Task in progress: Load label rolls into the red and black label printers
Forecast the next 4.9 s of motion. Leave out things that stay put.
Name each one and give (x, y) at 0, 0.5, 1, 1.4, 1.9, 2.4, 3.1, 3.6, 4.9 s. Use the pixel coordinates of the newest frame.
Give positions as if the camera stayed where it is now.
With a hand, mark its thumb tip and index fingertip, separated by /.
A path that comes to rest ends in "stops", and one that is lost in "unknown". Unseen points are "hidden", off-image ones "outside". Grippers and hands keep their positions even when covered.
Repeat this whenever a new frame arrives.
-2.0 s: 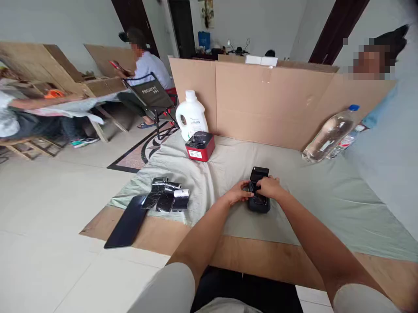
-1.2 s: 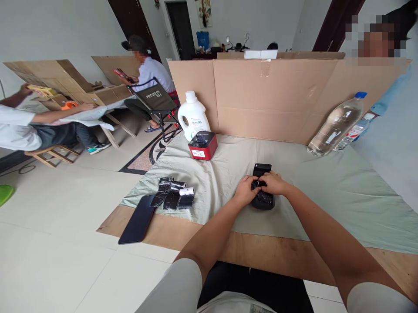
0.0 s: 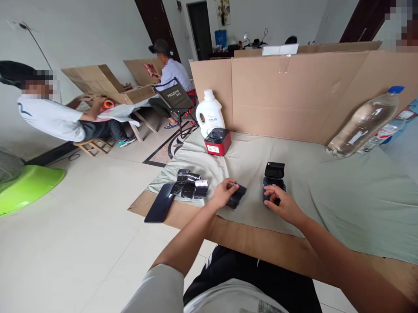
short glossy black label roll: (236, 195) (226, 194) stops
white label roll with black tail: (201, 188) (204, 188) (278, 181) (278, 184) (278, 184) (279, 184) (280, 179) (280, 186) hidden
left hand: (240, 186)/(238, 184) (205, 185)/(210, 180) (275, 185)/(278, 180) (275, 187)/(279, 184) (276, 186)/(280, 183) (277, 186)/(280, 184) (279, 182)/(282, 177) (279, 184)/(278, 187) (271, 187)/(275, 184)
right hand: (266, 201)/(263, 190) (272, 201)/(268, 200) (287, 188)/(284, 186) (287, 188)/(282, 186) (287, 188)/(283, 186) (288, 188)/(283, 186) (284, 188)/(280, 178) (289, 187)/(284, 178) (279, 191)/(279, 187)

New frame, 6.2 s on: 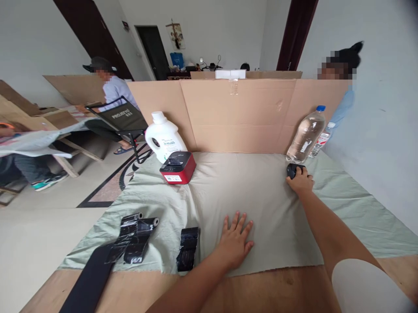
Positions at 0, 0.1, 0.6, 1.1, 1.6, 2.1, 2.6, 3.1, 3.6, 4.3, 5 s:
red label printer with black lid: (178, 168) (178, 168) (179, 169) (203, 169) (250, 208) (250, 218) (248, 215) (250, 216) (250, 218) stops
black label roll with white edge: hidden hidden hidden hidden hidden hidden hidden hidden (248, 210) (252, 210) (166, 264)
left hand: (254, 244)/(253, 223) (253, 265)/(254, 237) (162, 165)/(162, 165) (194, 168)/(192, 163) (239, 234)/(233, 212) (229, 224)/(229, 212) (232, 221)/(238, 199) (235, 220)/(229, 190) (232, 208)/(234, 197) (249, 212)/(250, 202) (170, 242)/(177, 229)
right hand: (289, 176)/(299, 168) (286, 175)/(297, 167) (190, 184)/(194, 167) (206, 181)/(208, 168) (266, 238)/(268, 213) (270, 229)/(269, 213) (261, 228)/(256, 226) (260, 227)/(265, 208) (272, 225)/(267, 206) (271, 220)/(265, 206) (271, 220)/(265, 206)

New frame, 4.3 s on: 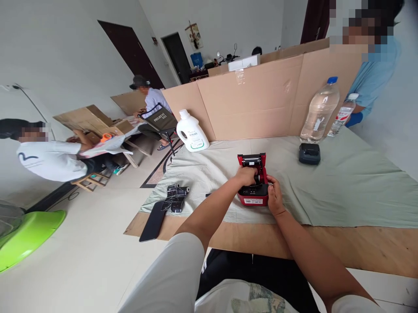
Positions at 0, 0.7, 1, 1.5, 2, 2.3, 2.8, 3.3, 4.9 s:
red label printer with black lid: (253, 186) (253, 186) (253, 186) (253, 186) (253, 186) (253, 186) (253, 186) (253, 182) (243, 173)
black label roll with white edge: (253, 178) (193, 202) (194, 194) stops
black label roll with white core: (180, 197) (180, 197) (180, 197) (179, 187) (256, 179) (254, 179) (254, 176) hidden hidden
left hand: (254, 183)/(256, 177) (196, 201)/(200, 194) (185, 190)/(191, 182) (181, 187)/(183, 182) (253, 182)/(258, 179) (253, 183)/(254, 179) (250, 168)/(256, 169) (244, 181)/(248, 173) (231, 170)/(235, 169)
right hand: (270, 186)/(266, 177) (270, 186)/(266, 177) (269, 186)/(266, 177) (267, 185)/(266, 177) (256, 193)/(260, 179) (253, 195)/(252, 191) (253, 196)/(251, 190) (251, 196)/(256, 185) (260, 193)/(262, 175)

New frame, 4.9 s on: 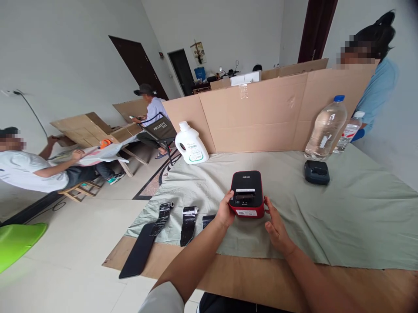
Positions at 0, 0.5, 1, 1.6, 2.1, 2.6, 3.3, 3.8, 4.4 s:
small black label printer: (317, 172) (317, 172) (317, 172) (317, 181) (267, 203) (263, 208) stops
red label printer with black lid: (247, 194) (206, 164) (202, 164) stops
left hand: (234, 190)/(238, 188) (199, 158)/(201, 159) (204, 159)/(202, 157) (266, 212)/(267, 201) (255, 206)/(259, 198) (251, 202)/(255, 196) (254, 206)/(257, 190) (255, 204)/(257, 192) (255, 198)/(255, 186)
right hand: (267, 221)/(268, 199) (258, 222)/(261, 202) (273, 197)/(274, 190) (309, 187)/(321, 176) (263, 211)/(270, 196) (266, 209)/(267, 211) (268, 207)/(273, 194) (267, 207)/(275, 192) (273, 207)/(275, 192)

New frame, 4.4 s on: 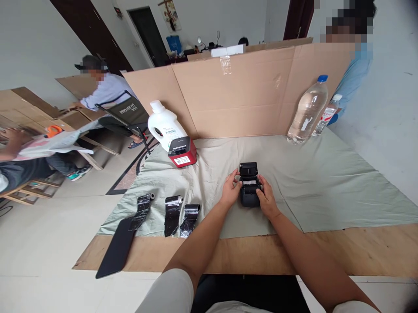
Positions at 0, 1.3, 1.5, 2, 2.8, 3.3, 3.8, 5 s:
short glossy black label roll: (190, 217) (190, 217) (192, 215) (196, 208) (202, 198) (253, 185) (251, 190) hidden
white label roll with black tail: (250, 183) (252, 182) (248, 180) (199, 222) (198, 225) stops
left hand: (240, 182)/(240, 171) (252, 186)/(254, 181) (247, 181)/(250, 178) (198, 223)/(205, 219) (196, 198)/(206, 194) (249, 185)/(252, 181) (240, 169)/(241, 162) (236, 190)/(238, 188)
right hand: (257, 189)/(259, 176) (257, 187)/(256, 178) (258, 187)/(256, 178) (258, 186)/(256, 178) (259, 186)/(257, 179) (259, 188)/(258, 179) (264, 184)/(261, 180) (243, 198)/(249, 179)

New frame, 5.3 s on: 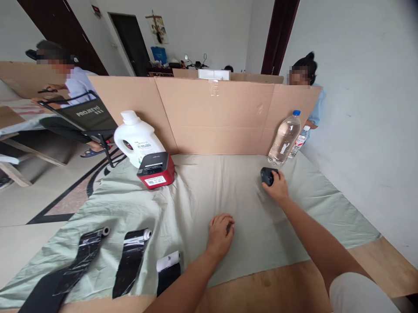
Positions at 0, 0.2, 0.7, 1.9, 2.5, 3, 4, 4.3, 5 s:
small black label printer: (268, 177) (281, 169) (282, 174) stops
red label printer with black lid: (156, 171) (156, 171) (156, 171) (208, 174) (229, 211) (230, 211) (231, 214) stops
left hand: (230, 226)/(234, 224) (231, 226)/(235, 226) (235, 245)/(236, 230) (209, 181)/(192, 166) (244, 229)/(218, 203) (208, 217)/(213, 202) (215, 217)/(211, 192) (216, 206)/(219, 198) (231, 209)/(235, 198)
right hand: (264, 182)/(272, 172) (274, 174)/(282, 166) (258, 190)/(264, 179) (198, 253)/(197, 229) (213, 277)/(205, 250) (245, 219)/(246, 203) (231, 233)/(239, 213) (235, 234)/(245, 210) (235, 231)/(245, 210)

